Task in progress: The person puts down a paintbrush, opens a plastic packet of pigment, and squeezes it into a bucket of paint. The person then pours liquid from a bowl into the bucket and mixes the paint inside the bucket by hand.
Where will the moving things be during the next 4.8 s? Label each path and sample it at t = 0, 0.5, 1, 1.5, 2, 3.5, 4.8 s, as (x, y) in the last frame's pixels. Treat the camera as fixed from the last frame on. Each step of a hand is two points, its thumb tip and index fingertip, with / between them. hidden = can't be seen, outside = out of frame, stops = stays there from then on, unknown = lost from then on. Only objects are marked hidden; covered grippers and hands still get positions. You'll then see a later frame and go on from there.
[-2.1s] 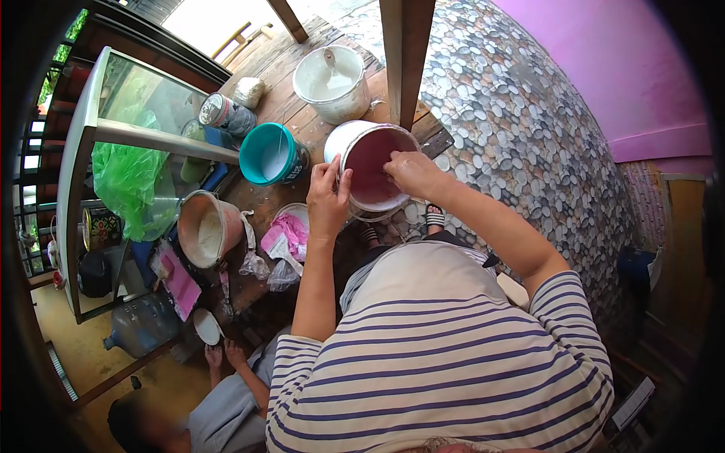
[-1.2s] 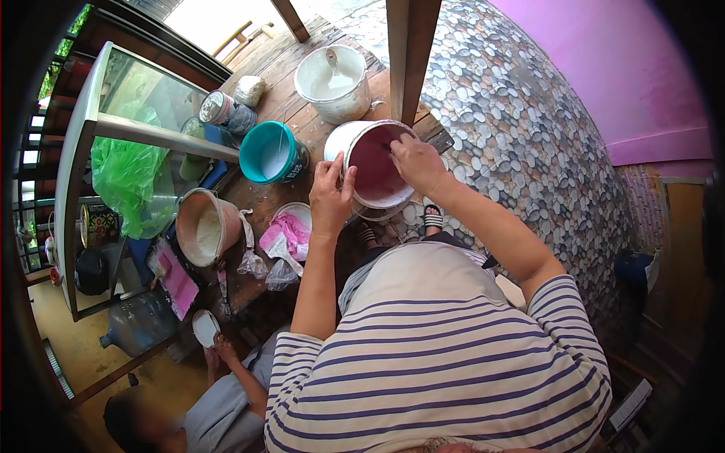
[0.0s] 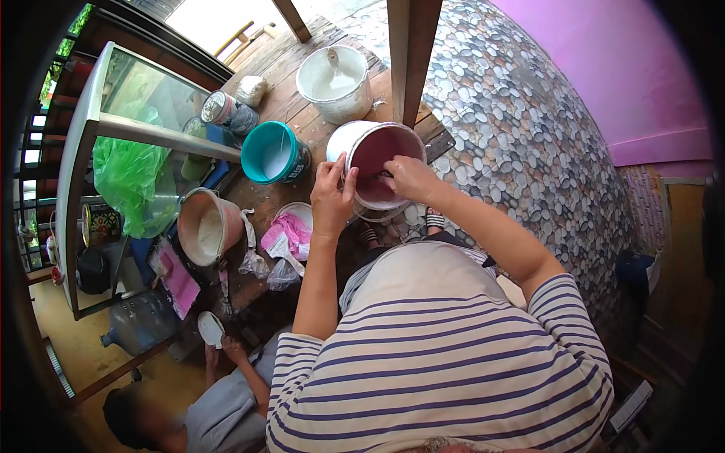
dark-handled paintbrush: (384, 173) (382, 138) (380, 152) (367, 145) (379, 156) (360, 168) hidden
right hand: (381, 181)/(388, 175) (391, 148)/(394, 147) (389, 165)/(389, 160) (386, 160)/(381, 153) (390, 165)/(390, 162) (362, 174)/(364, 165) (376, 185)/(380, 183)

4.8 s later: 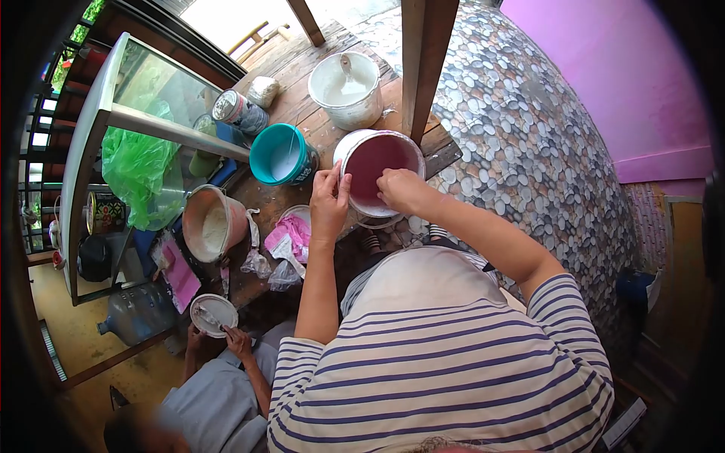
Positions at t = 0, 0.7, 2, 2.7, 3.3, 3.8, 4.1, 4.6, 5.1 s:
dark-handled paintbrush: hidden (368, 161) hidden (389, 151) (376, 168) (366, 183) (368, 158) hidden hidden
right hand: (382, 193)/(386, 191) (369, 162)/(376, 166) (390, 188)/(391, 188) (392, 157)/(392, 157) (401, 176)/(399, 175) (362, 189)/(371, 183) (364, 160)/(374, 158) (392, 179)/(394, 176) (388, 163)/(388, 159)

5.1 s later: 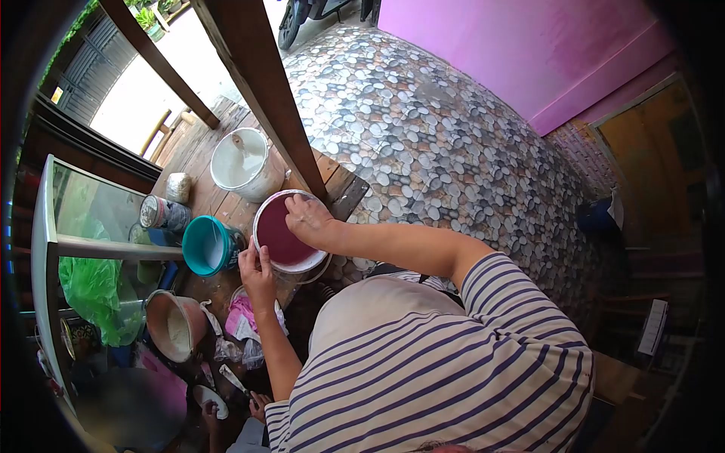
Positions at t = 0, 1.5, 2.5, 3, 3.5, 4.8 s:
dark-handled paintbrush: hidden (289, 212) (291, 233) (305, 235) (276, 209) hidden
right hand: (296, 224)/(296, 219) (303, 222)/(301, 221) (291, 238)/(291, 230) (309, 234)/(310, 230) (293, 215)/(292, 214) (298, 216)/(301, 216)

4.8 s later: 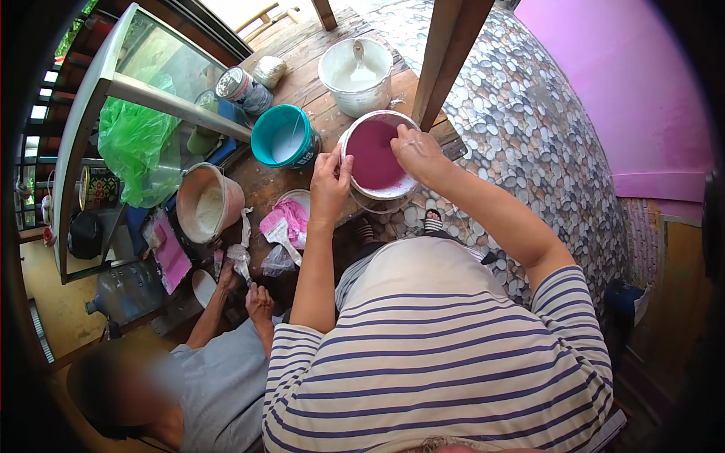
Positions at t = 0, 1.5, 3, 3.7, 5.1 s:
white bucket of pink paint: (381, 155) (385, 156) (373, 169) (372, 165) (389, 168)
dark-handled paintbrush: hidden (381, 134) (393, 149) (399, 151) hidden
left hand: (351, 157)/(342, 144) (355, 160)/(346, 146) (337, 151)/(331, 147) (339, 168)/(331, 162) (362, 184)/(351, 180)
right hand: (401, 147)/(403, 149) (390, 146)/(392, 144) (399, 150)/(409, 149) (401, 153)/(409, 150) (378, 179)/(376, 174)

